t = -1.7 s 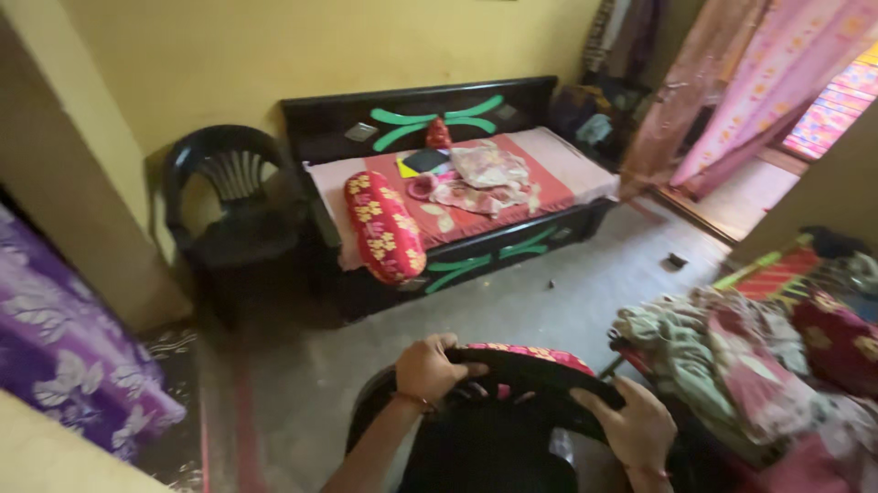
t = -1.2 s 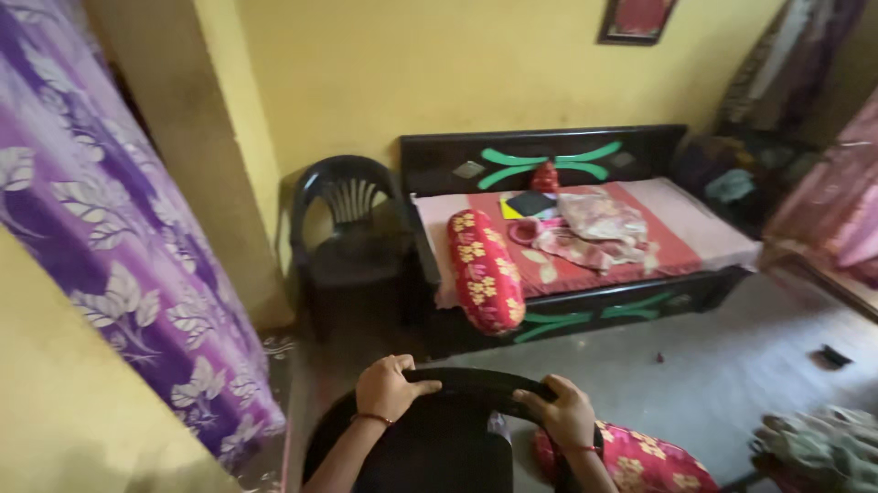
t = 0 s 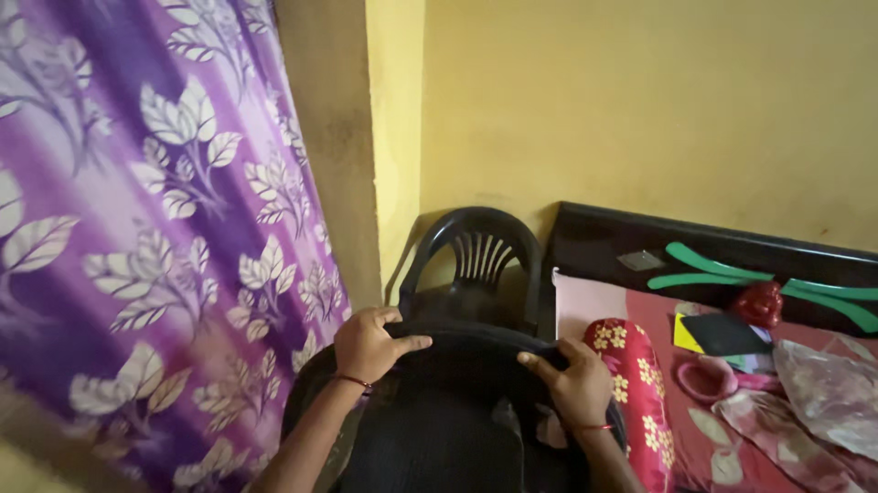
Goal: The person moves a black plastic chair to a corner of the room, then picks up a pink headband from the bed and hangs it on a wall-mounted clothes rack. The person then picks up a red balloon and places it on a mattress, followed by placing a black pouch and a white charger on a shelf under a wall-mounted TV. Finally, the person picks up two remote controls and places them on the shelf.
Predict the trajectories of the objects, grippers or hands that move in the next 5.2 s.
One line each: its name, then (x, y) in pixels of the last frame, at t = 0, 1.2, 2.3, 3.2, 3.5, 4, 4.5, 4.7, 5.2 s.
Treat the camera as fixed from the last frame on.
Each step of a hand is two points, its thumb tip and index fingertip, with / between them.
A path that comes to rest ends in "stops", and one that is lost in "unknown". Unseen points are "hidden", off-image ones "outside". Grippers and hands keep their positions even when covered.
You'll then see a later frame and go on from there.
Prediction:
black plastic chair: (450, 418) (485, 268) (446, 264) (425, 301) (437, 293) (444, 299) (443, 307) (439, 294) hidden
left hand: (428, 342)/(397, 321) (465, 193)/(444, 187) (428, 196)/(409, 192) (393, 253)/(382, 235) (390, 275)/(386, 253) (377, 305)/(382, 286) (432, 345)/(440, 325) (474, 389)/(496, 367) (476, 462)/(511, 448)
right hand: (521, 357)/(550, 360) (531, 197)/(550, 195) (482, 198)/(498, 191) (498, 322)/(511, 306) (513, 342)/(526, 322) (508, 350)/(523, 336) (499, 405)/(520, 392) (509, 421)/(529, 402) outside

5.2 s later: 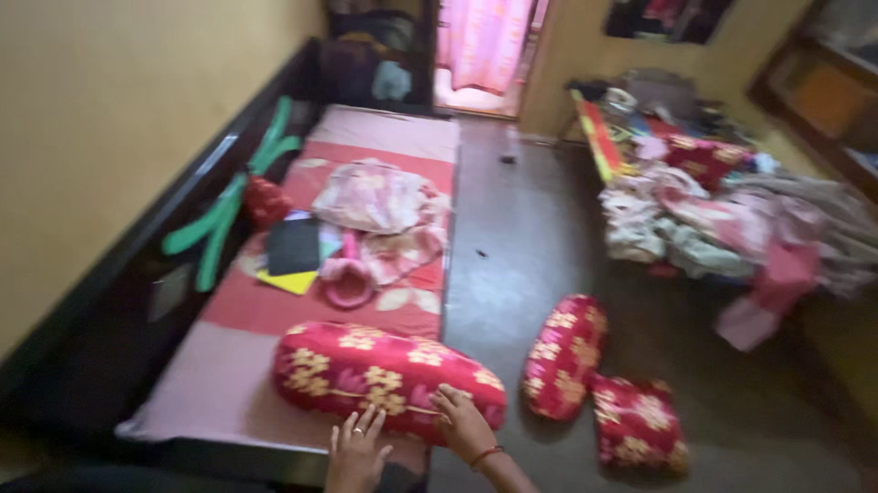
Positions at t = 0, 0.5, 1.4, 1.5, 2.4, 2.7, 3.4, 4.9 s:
floral cushion in clear plastic bag: (370, 197) (370, 197) (370, 197) (370, 197) (370, 197) (370, 197) (370, 197) (355, 126)
left hand: (389, 450)/(382, 408) (525, 457)/(524, 417) (533, 339)/(536, 310) (524, 322)/(524, 296) (496, 237)/(485, 216) (462, 216)/(450, 201) (397, 183)/(380, 170) (362, 171)/(344, 167)
right hand: (437, 421)/(432, 397) (564, 448)/(565, 426) (582, 349)/(585, 333) (570, 333)/(571, 315) (534, 221)/(530, 209) (504, 198)/(499, 188) (432, 160)/(425, 154) (364, 156)/(357, 155)

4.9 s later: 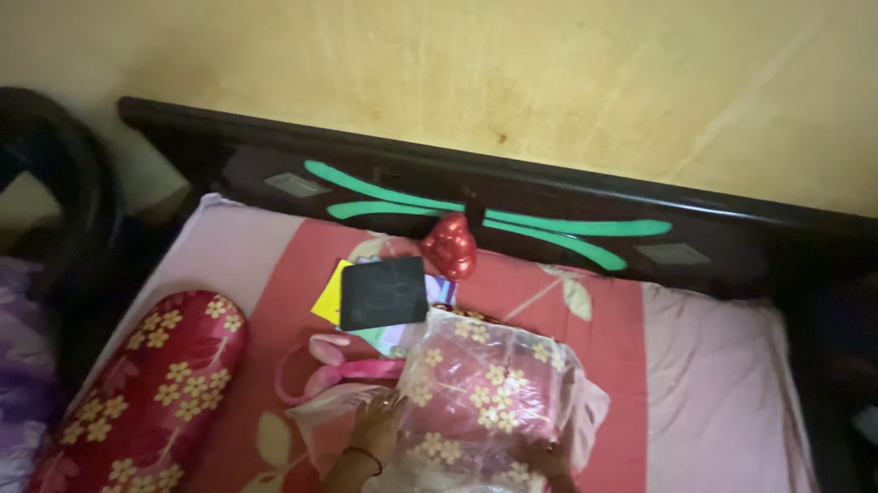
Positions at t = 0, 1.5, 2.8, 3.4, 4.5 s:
floral cushion in clear plastic bag: (483, 404) (594, 471) stops
pink fluffy earmuff headband: (322, 367) (322, 367) (271, 422) (402, 373) outside
left hand: (402, 432)/(404, 396) (361, 431)/(361, 396) (196, 453)/(192, 444) (330, 393)/(328, 359) outside
right hand: (515, 433)/(533, 418) (489, 395)/(493, 390) (223, 446)/(223, 431) outside/(390, 473) outside

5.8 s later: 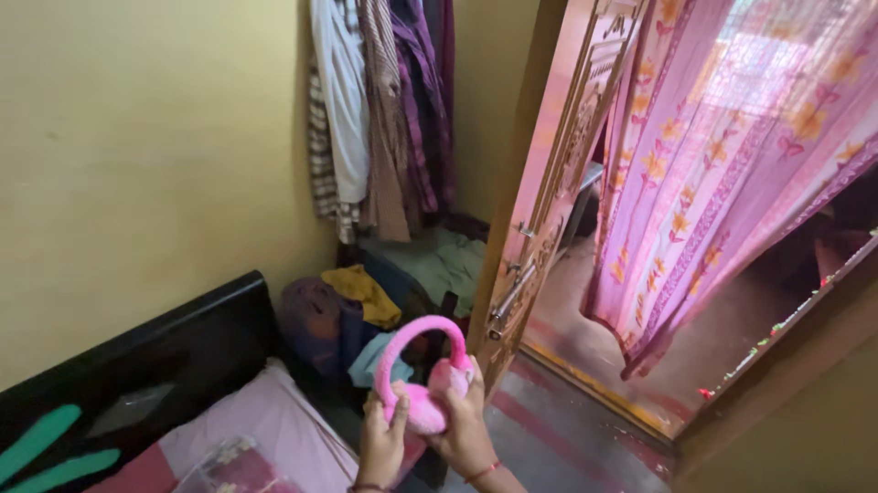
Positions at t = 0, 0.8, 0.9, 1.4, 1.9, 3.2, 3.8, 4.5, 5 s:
pink fluffy earmuff headband: (425, 386) (450, 235) (457, 231) (506, 223) (467, 207) (418, 87) outside outside outside
wooden door: (556, 199) (556, 199) (556, 199) (608, 139) (614, 171) (614, 171) (614, 171) hidden hidden
left hand: (403, 395)/(398, 381) (427, 254)/(418, 252) (432, 250)/(421, 249) (474, 245)/(467, 238) (441, 234)/(428, 225) (420, 119)/(390, 99) outside outside outside
right hand: (416, 426)/(434, 379) (444, 276)/(449, 256) (448, 273)/(454, 256) (486, 273)/(499, 254) (458, 257)/(462, 234) (433, 118)/(448, 95) outside outside outside

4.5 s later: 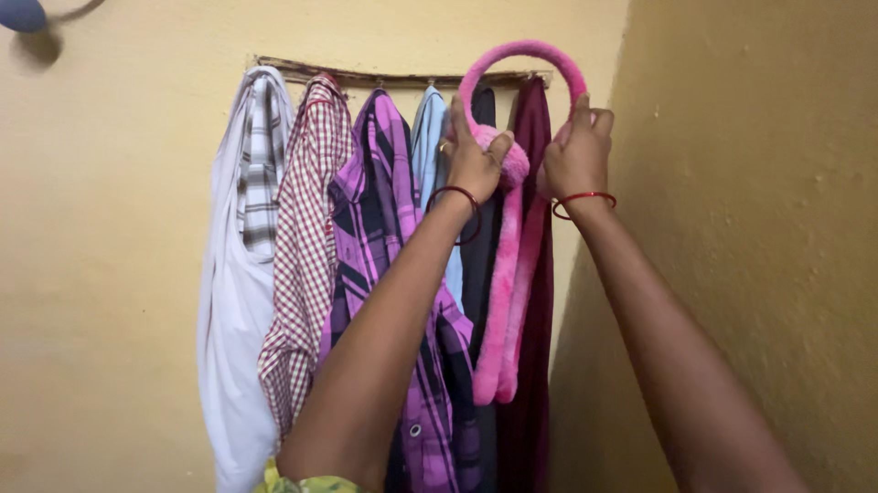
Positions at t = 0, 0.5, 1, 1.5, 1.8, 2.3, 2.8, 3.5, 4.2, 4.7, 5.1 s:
pink fluffy earmuff headband: (524, 137) (511, 142) (485, 108) (551, 17) hidden hidden hidden hidden hidden hidden hidden
left hand: (513, 132)/(450, 87) (503, 153)/(449, 101) (487, 166)/(428, 108) (375, 412)/(359, 326) outside/(201, 482) outside unknown
right hand: (568, 140)/(585, 96) (547, 156)/(563, 113) (493, 161)/(536, 111) (350, 359)/(369, 292) (175, 446)/(165, 390) outside outside unknown

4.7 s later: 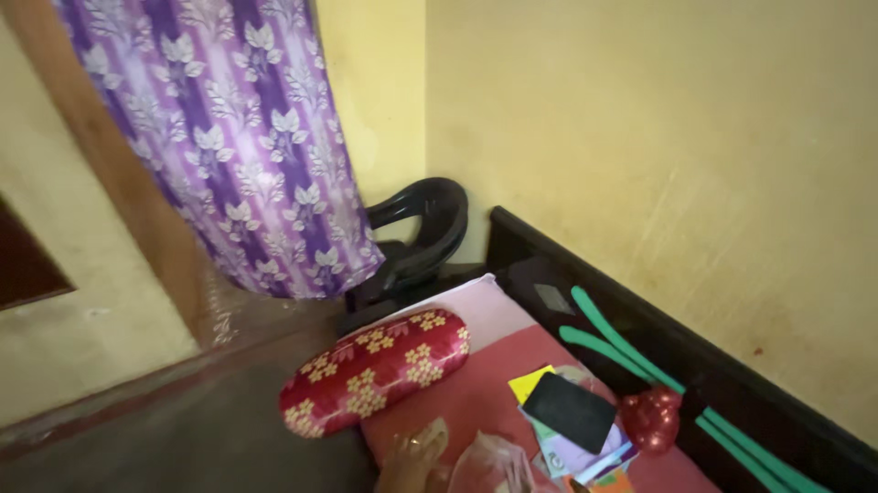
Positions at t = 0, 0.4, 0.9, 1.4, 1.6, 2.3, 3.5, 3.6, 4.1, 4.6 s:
flat black pouch: (569, 411) (569, 411) (569, 411) (569, 411) (569, 411) (501, 297) (531, 353) stops
shiny red Buddha figurine: (650, 418) (650, 418) (650, 418) (650, 418) (650, 418) (589, 362) (571, 395) (567, 401) (582, 479) outside
left hand: (440, 465)/(445, 427) (474, 386)/(476, 358) (487, 363)/(485, 341) (489, 363)/(482, 346) (495, 357)/(487, 340) (505, 353)/(501, 336) (542, 375)/(562, 325) (539, 383)/(557, 331) (530, 460)/(561, 402) outside
right hand: (536, 466)/(550, 433) (560, 432)/(576, 411) (544, 435)/(565, 421) (540, 408)/(564, 406) (547, 393)/(577, 389) (578, 339)/(599, 328) (570, 403)/(602, 382) (569, 415)/(600, 394) outside outside

